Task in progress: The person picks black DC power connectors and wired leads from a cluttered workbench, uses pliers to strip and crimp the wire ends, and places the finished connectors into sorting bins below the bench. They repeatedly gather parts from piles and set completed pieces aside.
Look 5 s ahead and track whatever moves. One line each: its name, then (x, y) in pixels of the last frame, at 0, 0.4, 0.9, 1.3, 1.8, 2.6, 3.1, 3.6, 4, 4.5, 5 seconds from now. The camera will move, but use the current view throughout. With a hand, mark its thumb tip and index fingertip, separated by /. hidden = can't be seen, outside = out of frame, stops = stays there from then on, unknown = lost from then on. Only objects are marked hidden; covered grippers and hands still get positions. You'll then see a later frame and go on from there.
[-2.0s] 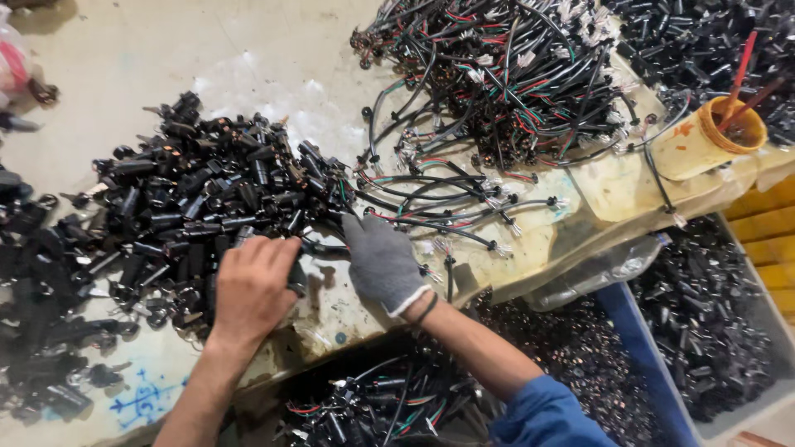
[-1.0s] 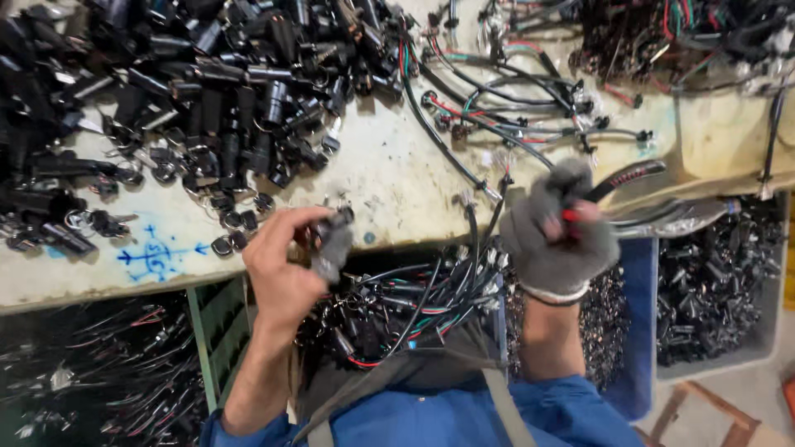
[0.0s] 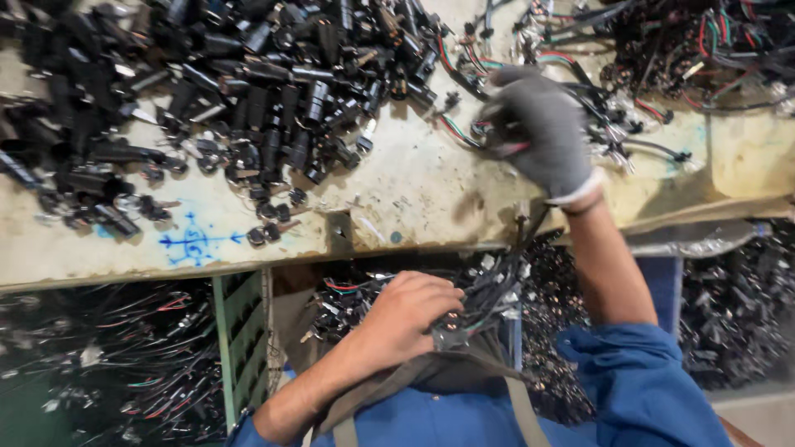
pliers with black and red handles: (503, 134) (490, 153) (494, 210) (456, 308) (451, 295) (527, 250) (445, 38) (446, 261) (451, 239) (459, 257) (457, 335)
black cylindrical connector with keys: (447, 323) (401, 310) (378, 302) (425, 301) (427, 302) (431, 326) hidden hidden hidden hidden hidden
black lead with red and green wires: (484, 149) (486, 173) (494, 190) (465, 222) (468, 230) (444, 219) hidden hidden hidden hidden hidden
black cylindrical connector with keys: hidden hidden hidden hidden hidden hidden hidden (420, 100) (355, 242) (379, 307) (429, 314)
black lead with red and green wires: hidden hidden hidden hidden hidden hidden hidden (520, 165) (516, 161) (501, 193) (487, 224)
left hand: (448, 333)/(455, 308) (433, 328)/(426, 291) (379, 287)/(398, 283) (440, 321)/(412, 291) (429, 326)/(410, 299) (444, 332)/(443, 316) (411, 132)/(413, 99) (410, 114)/(412, 92) (357, 233)/(368, 234) (378, 294)/(391, 297) (442, 320)/(428, 293)
right hand: (488, 125)/(499, 107) (451, 167)/(457, 160) (466, 201)/(467, 185) (449, 305)/(443, 281) (441, 302)/(431, 274) (496, 288)/(490, 284) (454, 31)/(465, 10) (451, 258)/(438, 242) (447, 247)/(430, 223) (441, 238)/(433, 219) (430, 315)/(437, 302)

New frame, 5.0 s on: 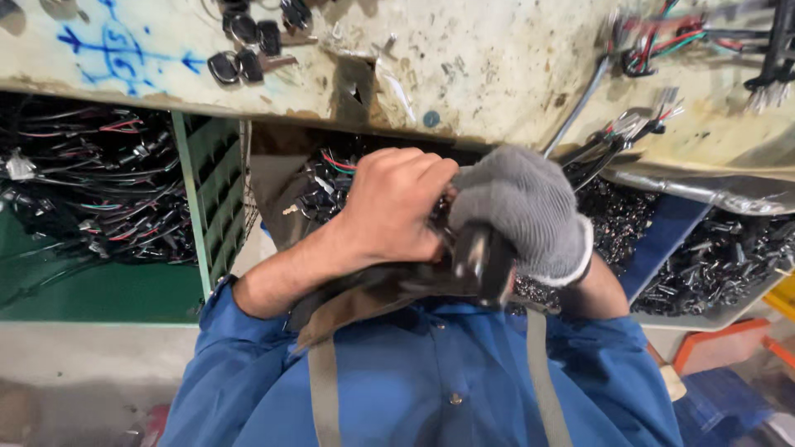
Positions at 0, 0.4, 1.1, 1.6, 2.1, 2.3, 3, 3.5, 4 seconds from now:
pliers with black and red handles: (482, 258) (654, 194) (616, 7) outside (518, 125) outside (756, 287) (785, 227) (605, 139)
black cylindrical connector with keys: (442, 211) (431, 235) hidden hidden hidden hidden hidden hidden hidden
black lead with red and green wires: (574, 118) (530, 126) hidden hidden hidden hidden hidden hidden hidden
black cylindrical connector with keys: hidden hidden hidden outside outside (412, 163) (459, 216) (450, 234) hidden
black lead with red and green wires: hidden hidden hidden outside outside (749, 64) (559, 99) (520, 142) (504, 185)
left hand: (456, 222)/(449, 185) (458, 232)/(459, 238) (392, 167)/(451, 132) outside outside (432, 191)/(446, 122) (443, 213)/(468, 215) (415, 264)/(422, 246) outside
right hand: (454, 225)/(467, 210) (568, 222)/(561, 219) (638, 18)/outside (666, 73)/(682, 52) (534, 105)/(519, 86) (667, 179)/(695, 154) (642, 289)/(644, 268) (707, 156)/(705, 150) (626, 114)/(630, 90)

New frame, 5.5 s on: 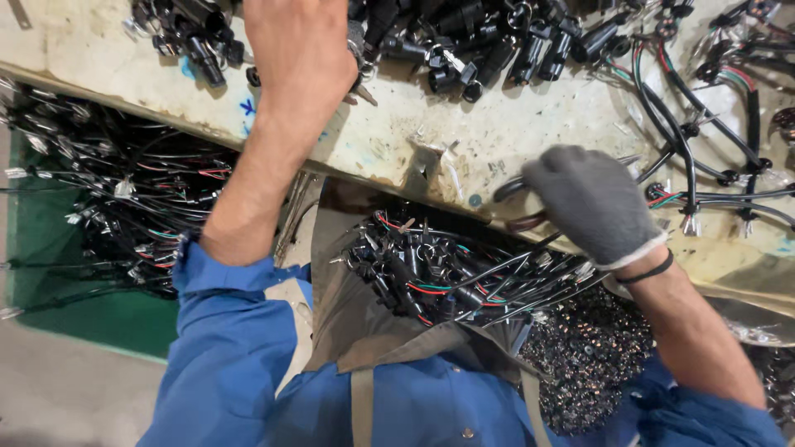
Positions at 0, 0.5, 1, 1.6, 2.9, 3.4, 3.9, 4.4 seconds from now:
pliers with black and red handles: (527, 205) (598, 316) (500, 306) (630, 262) (489, 232) outside (550, 306) (592, 308)
black cylindrical connector with keys: (353, 56) (359, 134) (464, 281) (456, 291) hidden hidden hidden hidden
black lead with red and green wires: (652, 164) (537, 204) (551, 210) (542, 205) hidden hidden hidden hidden
black cylindrical connector with keys: hidden hidden hidden hidden (426, 89) (450, 193) (470, 274) (478, 273)
black lead with red and green wires: hidden hidden hidden hidden (651, 189) (651, 189) (599, 207) (597, 206)
left hand: (326, 34)/(335, 5) (363, 125)/(380, 135) (472, 292)/(464, 259) (458, 253)/(499, 275) (415, 106)/(428, 65) (465, 183)/(461, 178) (486, 280)/(472, 255) (491, 286)/(478, 255)
right hand: (545, 194)/(541, 179) (586, 282)/(593, 268) (481, 284)/(493, 264) (578, 276)/(571, 277) (509, 230)/(507, 211) (646, 280)/(652, 254) (487, 289)/(509, 272) (504, 267)/(530, 284)

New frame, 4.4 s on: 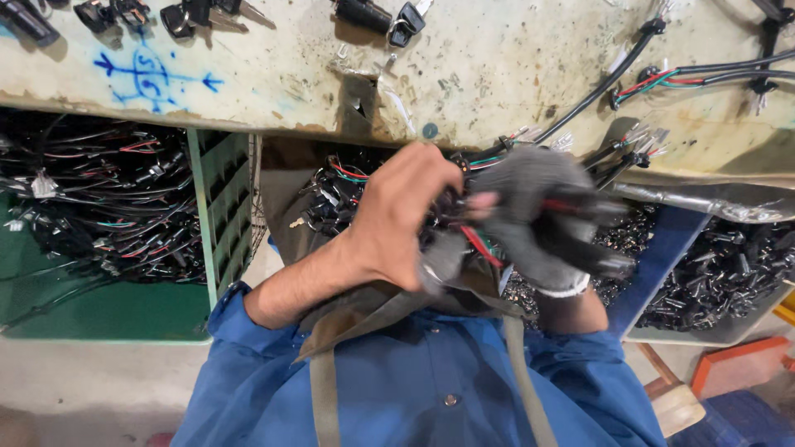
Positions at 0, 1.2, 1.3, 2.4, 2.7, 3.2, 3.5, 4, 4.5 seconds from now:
pliers with black and red handles: (578, 233) (669, 219) (629, 172) (493, 356) (675, 182) (540, 209) (546, 196) (613, 182) (530, 155)
black cylindrical connector with keys: (445, 214) (439, 247) (433, 244) (435, 294) (431, 242) hidden hidden hidden hidden
black lead with red and green wires: (584, 102) (566, 119) (569, 115) (361, 134) (495, 234) hidden hidden hidden hidden
black cylindrical connector with keys: (364, 12) (364, 12) (364, 12) (364, 12) (364, 12) (364, 12) (364, 12) (393, 20) (346, 49)
black lead with red and green wires: hidden hidden hidden (585, 114) (585, 114) (591, 102) (603, 93) (614, 68) (664, 13)
left hand: (462, 225)/(441, 193) (420, 225)/(463, 239) (427, 209)/(466, 236) (436, 325)/(485, 282) (407, 265)/(440, 239) (416, 188)/(414, 158) (436, 189)/(450, 156) (383, 106)/(403, 19) (360, 71)/(363, 31)
right hand: (474, 201)/(505, 217) (591, 230)/(598, 218) (552, 211)/(558, 201) (457, 289)/(465, 270) (621, 144)/(636, 142) (531, 169)/(533, 155) (516, 160)/(519, 145) (520, 148)/(519, 139) (518, 117)/(523, 105)

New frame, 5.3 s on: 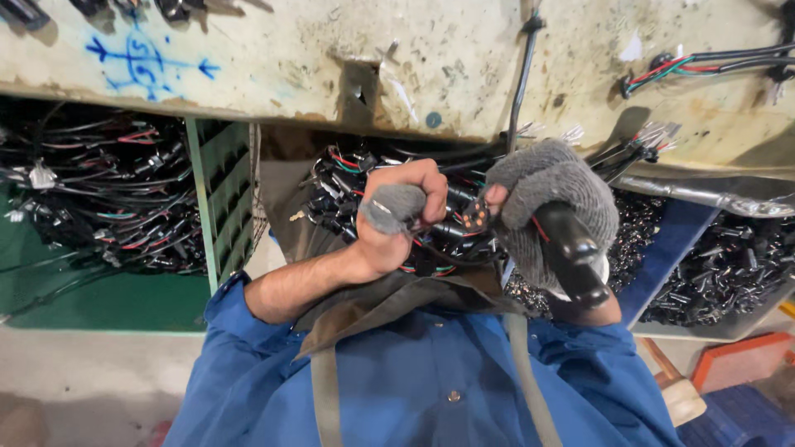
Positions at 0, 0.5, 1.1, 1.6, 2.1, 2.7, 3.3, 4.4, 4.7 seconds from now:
pliers with black and red handles: (569, 251) (461, 272) (630, 178) (723, 192) outside (493, 123) (579, 286) (646, 200) (772, 225)
black cylindrical connector with keys: (416, 217) (435, 226) (432, 247) (464, 238) hidden hidden hidden hidden hidden
black lead with red and green wires: (518, 106) (537, 103) (502, 115) (522, 106) hidden hidden hidden hidden hidden
black cylindrical connector with keys: hidden hidden hidden hidden hidden outside (394, 157) (434, 245) (440, 237)
black lead with red and green wires: hidden hidden hidden hidden hidden (705, 25) (543, 81) (460, 123) (464, 105)
left hand: (402, 200)/(430, 211) (454, 234)/(445, 202) (452, 221)/(482, 212) (456, 255)/(462, 237) outside outside (470, 195)/(470, 154) (467, 218)/(476, 240) (439, 263)/(440, 245)
right hand: (490, 207)/(514, 218) (464, 239)/(464, 218) (486, 221)/(497, 192) (564, 173)/(584, 143) outside (512, 103)/(517, 89) (533, 228)/(543, 213) (512, 209)/(528, 191) (664, 145)/(700, 137)

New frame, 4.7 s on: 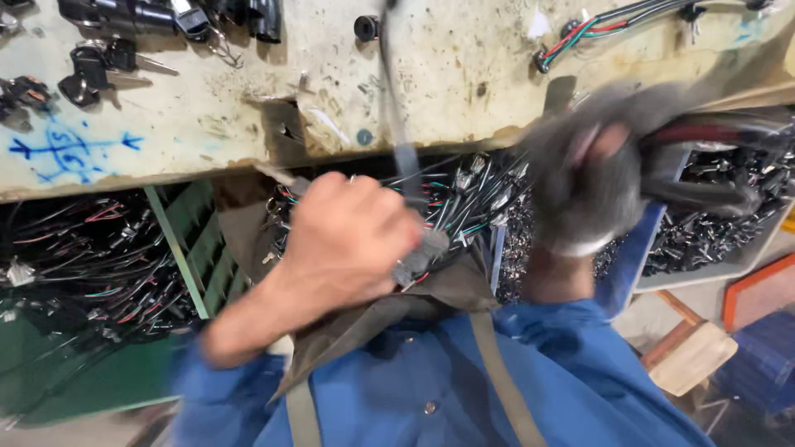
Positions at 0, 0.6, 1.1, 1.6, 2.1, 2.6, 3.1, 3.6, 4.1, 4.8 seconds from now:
pliers with black and red handles: (696, 161) (630, 69) (470, 116) (748, 52) (447, 284) (541, 129) (768, 101) (770, 84) (453, 131) (720, 316)
black cylindrical connector with keys: (404, 242) (391, 211) hidden hidden hidden hidden hidden hidden hidden hidden
black cylindrical connector with keys: hidden hidden outside (349, 221) (398, 228) (390, 236) (418, 230) hidden hidden hidden
black lead with red and green wires: (627, 15) outside (591, 22) (624, 30) (518, 113) (460, 98) (460, 107) hidden hidden hidden
black cylindrical connector with keys: hidden hidden hidden hidden hidden hidden hidden (276, 28) (342, 226) (401, 230)
black lead with red and green wires: (680, 6) (680, 6) (680, 6) (680, 6) (680, 6) (680, 6) (680, 6) (686, 2) outside (418, 105)
left hand: (409, 267)/(406, 250) (375, 308)/(390, 272) outside (362, 247)/(376, 212) (426, 227)/(402, 199) (365, 188)/(423, 229) (404, 238)/(408, 220) (268, 63)/(251, 23) (375, 216)/(370, 201) (426, 226)/(422, 233)
right hand: (578, 107)/(610, 92) (600, 38)/(598, 35) (486, 112)/(458, 88) (653, 65)/outside (416, 240)/(419, 217) (407, 224)/(409, 192) (646, 39)/(702, 7) (708, 7)/outside (449, 115)/(442, 96) (541, 311)/(560, 275)

